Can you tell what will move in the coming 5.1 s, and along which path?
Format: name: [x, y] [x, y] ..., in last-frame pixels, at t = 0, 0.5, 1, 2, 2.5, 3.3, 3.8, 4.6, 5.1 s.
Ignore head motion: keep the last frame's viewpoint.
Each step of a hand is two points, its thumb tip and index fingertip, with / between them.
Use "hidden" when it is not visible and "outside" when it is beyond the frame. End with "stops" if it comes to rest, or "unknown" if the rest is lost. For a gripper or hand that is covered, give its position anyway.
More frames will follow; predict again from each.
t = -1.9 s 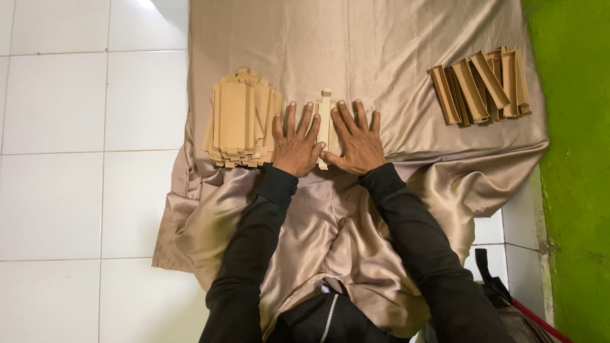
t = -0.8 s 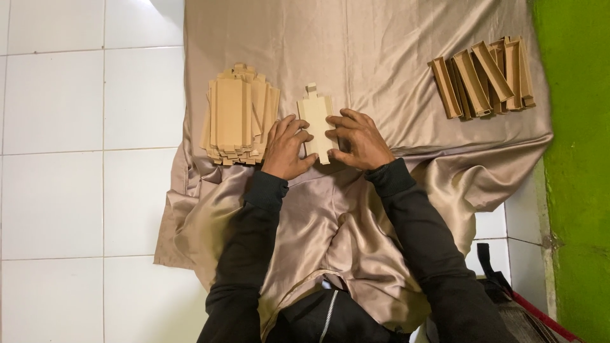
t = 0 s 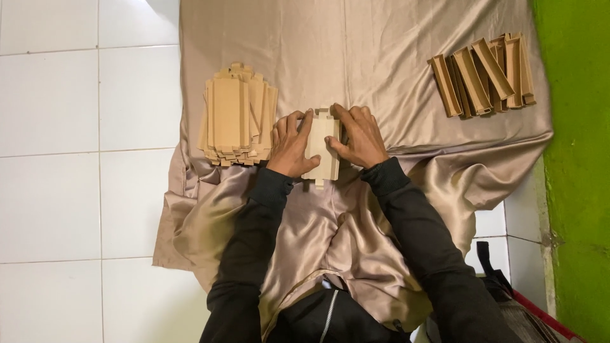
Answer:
tan cardboard box blank: [321, 148] [324, 151] [324, 153] [324, 156] [317, 125] [316, 124] [325, 132] stops
left hand: [317, 158]/[310, 111] [318, 161]/[314, 123] [320, 163]/[317, 126] [321, 165]/[318, 126] [314, 129]/[298, 106] [313, 144]/[315, 123] [304, 136]/[291, 121] [303, 137]/[302, 134] [310, 152]/[308, 146]
right hand: [329, 141]/[334, 110] [331, 137]/[333, 123] [333, 142]/[330, 119] [334, 154]/[326, 133] [327, 163]/[319, 138] [323, 142]/[320, 126] [354, 136]/[347, 126] [342, 134]/[343, 128] [337, 144]/[336, 137]

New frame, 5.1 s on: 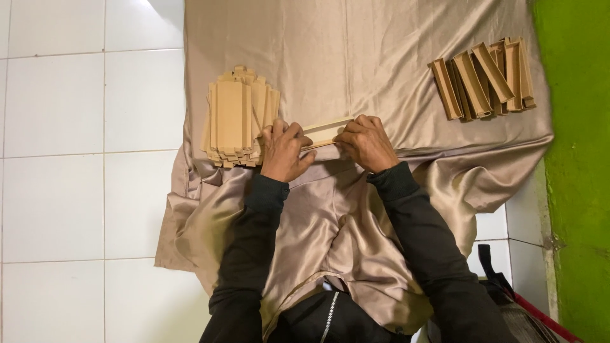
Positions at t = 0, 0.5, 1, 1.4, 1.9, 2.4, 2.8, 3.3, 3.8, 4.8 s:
tan cardboard box blank: [323, 132] [321, 132] [321, 136] [323, 139] [324, 152] [323, 139] [323, 143] [325, 142] [325, 142] [331, 136]
left hand: [311, 154]/[309, 148] [304, 142]/[297, 139] [302, 141]/[301, 133] [314, 145]/[307, 143] [308, 147]/[310, 146] [307, 134]/[307, 135] [308, 141]/[311, 140] [313, 150]/[312, 146] [315, 144]/[311, 140] [318, 141]/[315, 141]
right hand: [338, 146]/[337, 139] [343, 133]/[348, 127] [338, 134]/[339, 127] [334, 144]/[337, 138] [338, 151]/[338, 142] [341, 137]/[340, 133] [340, 140]/[340, 134] [342, 151]/[341, 143] [337, 150]/[340, 138] [354, 133]/[364, 126]

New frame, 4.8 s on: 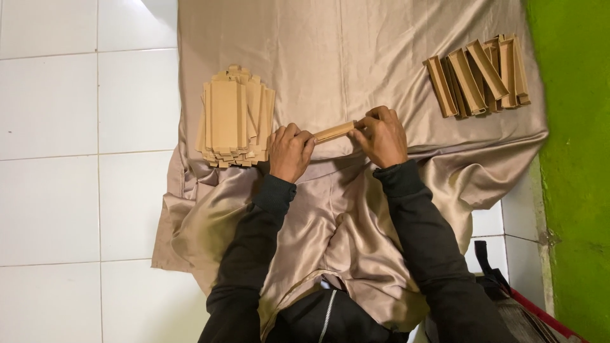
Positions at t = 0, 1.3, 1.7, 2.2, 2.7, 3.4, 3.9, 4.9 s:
left hand: [314, 140]/[311, 140] [314, 145]/[307, 148] [315, 145]/[310, 123] [317, 149]/[318, 118] [311, 171]/[314, 111] [324, 133]/[320, 110] [323, 143]/[325, 112] [325, 166]/[308, 116]
right hand: [351, 132]/[360, 124] [321, 143]/[323, 132] [323, 142]/[320, 129] [320, 157]/[329, 113] [324, 169]/[329, 111] [324, 139]/[333, 107] [334, 148]/[339, 110] [330, 135]/[345, 110]

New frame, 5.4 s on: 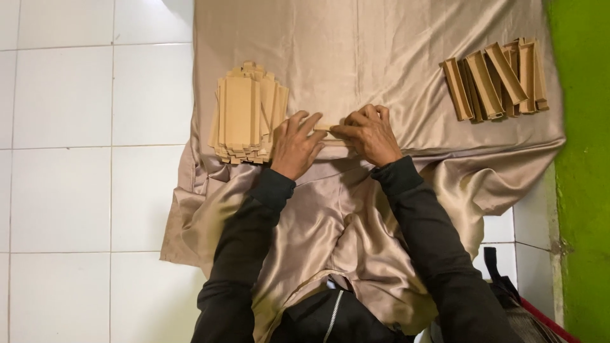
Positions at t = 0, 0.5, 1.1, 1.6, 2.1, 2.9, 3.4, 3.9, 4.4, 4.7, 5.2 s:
tan cardboard box blank: [329, 134] [326, 133] [331, 133] [338, 129] [328, 137] [320, 138] [320, 139] [310, 133] [327, 133] stops
left hand: [321, 147]/[322, 134] [316, 138]/[319, 130] [320, 137]/[318, 133] [315, 138]/[319, 125] [331, 143]/[331, 137] [331, 140]/[335, 130] [335, 144]/[341, 132] [325, 134]/[294, 105] [326, 139]/[319, 125] [329, 138]/[326, 124] [330, 140]/[331, 133]
right hand: [344, 138]/[334, 128] [336, 146]/[335, 135] [346, 136]/[351, 131] [370, 131]/[369, 118] [358, 138]/[356, 131] [348, 135]/[345, 122] [350, 133]/[355, 123] [331, 145]/[343, 116] [349, 135]/[350, 120] [353, 129]/[355, 124] [356, 130]/[353, 124]

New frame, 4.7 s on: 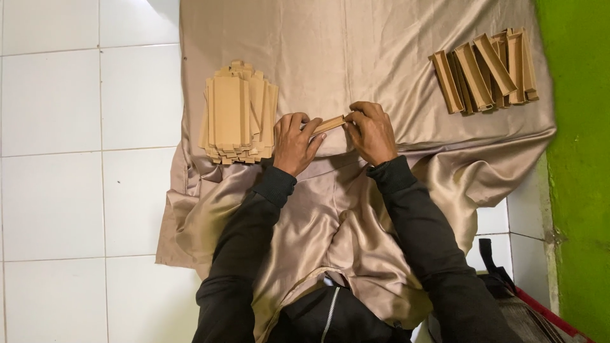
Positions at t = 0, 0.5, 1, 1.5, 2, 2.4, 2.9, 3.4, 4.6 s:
tan cardboard box blank: [319, 128] [318, 130] [318, 129] [315, 134] [319, 135] [321, 135] [326, 133] [367, 95] [470, 81]
left hand: [323, 136]/[319, 121] [324, 138]/[325, 130] [323, 137]/[324, 131] [324, 137]/[325, 123] [329, 140]/[328, 127] [331, 147]/[330, 128] [321, 137]/[320, 129] [285, 115]/[273, 96] [242, 115]/[218, 95]
right hand: [347, 125]/[348, 120] [349, 127]/[346, 121] [347, 124]/[345, 117] [342, 122]/[355, 108] [344, 127]/[341, 120] [346, 130]/[351, 122] [338, 134]/[340, 125] [390, 110]/[392, 100] [394, 112]/[403, 100]

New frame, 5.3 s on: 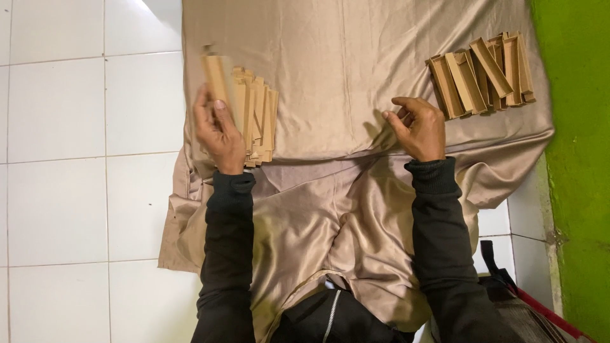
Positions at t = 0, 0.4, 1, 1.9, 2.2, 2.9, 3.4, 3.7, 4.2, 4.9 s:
tan cardboard box blank: [220, 88] [313, 121] [331, 134] [319, 116] [322, 121] [328, 127] [337, 138] [340, 145] [329, 120] [327, 124]
left hand: [221, 101]/[210, 85] [311, 129]/[308, 120] [317, 136]/[326, 135] [300, 125]/[308, 122] [278, 115]/[289, 119] [283, 121]/[297, 125] [309, 130]/[328, 129] [308, 136]/[332, 136] [299, 128]/[284, 103] [306, 136]/[307, 132]
right hand: [389, 113]/[395, 101] [320, 150]/[332, 118] [341, 129]/[326, 133] [346, 121]/[352, 107] [354, 116]/[363, 100] [361, 111]/[357, 123] [368, 113]/[334, 121] [376, 119]/[333, 128] [364, 114]/[380, 94] [348, 132]/[346, 129]

